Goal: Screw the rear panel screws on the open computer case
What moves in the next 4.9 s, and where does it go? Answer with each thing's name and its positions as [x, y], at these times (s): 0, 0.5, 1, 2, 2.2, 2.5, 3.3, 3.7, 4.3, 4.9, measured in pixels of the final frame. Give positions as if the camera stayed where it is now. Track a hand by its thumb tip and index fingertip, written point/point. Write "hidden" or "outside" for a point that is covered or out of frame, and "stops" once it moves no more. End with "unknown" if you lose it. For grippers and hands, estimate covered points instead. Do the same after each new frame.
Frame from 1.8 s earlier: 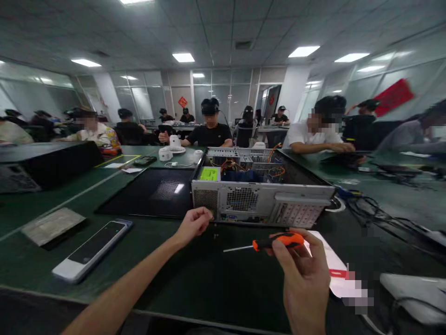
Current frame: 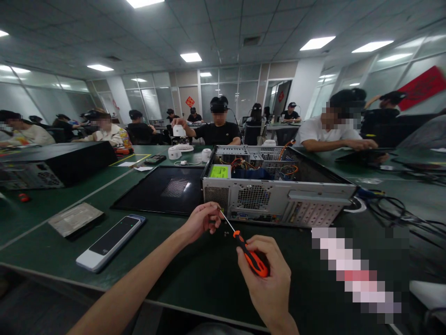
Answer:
orange and black screwdriver: [243, 245] [243, 245] [240, 245] [232, 241] [230, 237] [232, 227] [230, 227] [233, 218] [229, 209] [229, 213]
small metal screw: [220, 209] [219, 211] [220, 214] [222, 210] [224, 199] [228, 192] [227, 192] [226, 191] [226, 189] hidden
left hand: [218, 207]/[218, 209] [220, 208]/[218, 211] [220, 208]/[217, 213] [224, 207]/[222, 212] [228, 214]/[232, 217] [228, 217]/[234, 216] [226, 215]/[232, 215] [223, 216]/[227, 203] [227, 204]/[229, 202] [228, 201]/[232, 194]
right hand: [241, 250]/[247, 251] [242, 249]/[246, 251] [237, 246]/[240, 245] [231, 238]/[226, 250] [226, 230]/[221, 240] [228, 222]/[222, 231] [228, 215]/[222, 225] [234, 214]/[228, 213] [230, 208]/[228, 210] [228, 205]/[227, 210]

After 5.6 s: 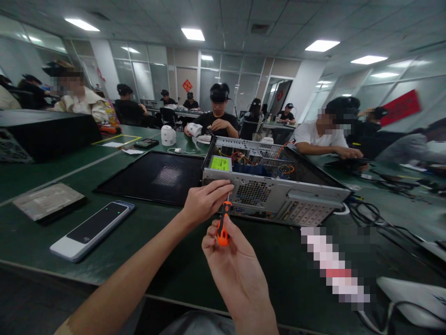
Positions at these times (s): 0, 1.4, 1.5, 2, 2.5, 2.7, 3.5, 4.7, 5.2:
left hand: [225, 193]/[233, 188] [236, 168]/[223, 159] [236, 168]/[223, 160] [237, 168]/[226, 161] [236, 168]/[226, 162] [236, 168]/[225, 162] [236, 168]/[226, 162] [241, 165]/[226, 161] [243, 168]/[226, 160]
right hand: [223, 218]/[225, 216] [231, 218]/[226, 219] [227, 216]/[224, 217] [226, 223]/[222, 212] [224, 215]/[223, 214] [228, 215]/[229, 212] [234, 210]/[230, 210] [229, 207]/[228, 211] [230, 206]/[225, 209]

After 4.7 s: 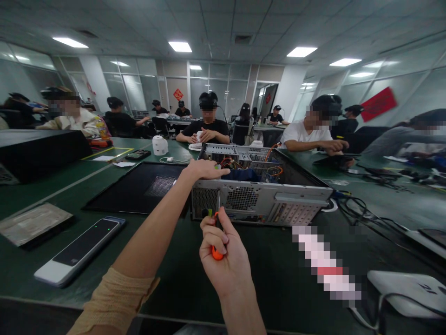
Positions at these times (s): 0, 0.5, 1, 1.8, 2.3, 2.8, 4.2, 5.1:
right hand: [219, 214]/[216, 218] [219, 213]/[213, 217] [220, 212]/[211, 211] [218, 208]/[213, 211] [220, 209]/[216, 210] [221, 209]/[220, 214] [222, 218]/[225, 225] [221, 215]/[223, 222]

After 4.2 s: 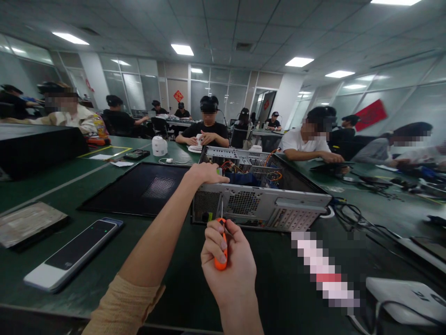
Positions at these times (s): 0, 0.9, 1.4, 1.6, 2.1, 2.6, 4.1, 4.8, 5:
orange and black screwdriver: [222, 232] [219, 230] [223, 229] [223, 228] [223, 227] [242, 225] [228, 225] [220, 227] [223, 228]
right hand: [224, 222]/[227, 229] [223, 219]/[225, 226] [225, 219]/[227, 225] [225, 218]/[227, 224] [224, 216]/[227, 217] [252, 225]/[242, 211] [229, 247]/[237, 230] [213, 254]/[219, 245] [218, 252]/[230, 243]

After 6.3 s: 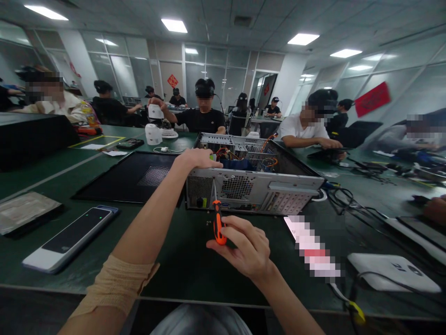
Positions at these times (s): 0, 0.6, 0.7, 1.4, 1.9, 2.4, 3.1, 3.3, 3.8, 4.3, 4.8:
orange and black screwdriver: [217, 213] [214, 208] [211, 209] [212, 210] [212, 209] [208, 212] [210, 210] [210, 212] [213, 207] [208, 211] [211, 205]
right hand: [209, 244]/[220, 231] [217, 237]/[213, 230] [212, 237]/[206, 228] [200, 249]/[201, 228] [211, 245]/[207, 224] [195, 239]/[202, 223] [196, 244]/[198, 224] [197, 243]/[210, 224] [213, 239]/[206, 230] [198, 240]/[199, 225] [211, 244]/[201, 224]

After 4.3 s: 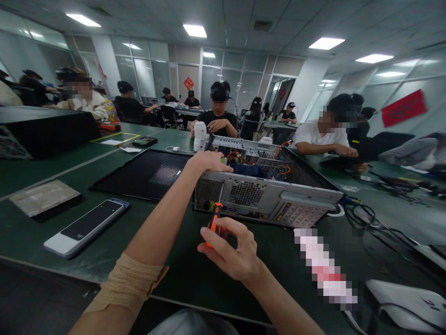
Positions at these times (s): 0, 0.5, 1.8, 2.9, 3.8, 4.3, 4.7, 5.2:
orange and black screwdriver: [216, 216] [220, 211] [220, 217] [217, 217] [220, 217] [222, 213] [224, 209] [227, 210]
right hand: [204, 244]/[206, 230] [217, 251]/[208, 229] [210, 245]/[215, 228] [199, 251]/[215, 228] [205, 251]/[219, 227] [214, 246]/[215, 231] [224, 241]/[218, 228] [236, 243]/[222, 231]

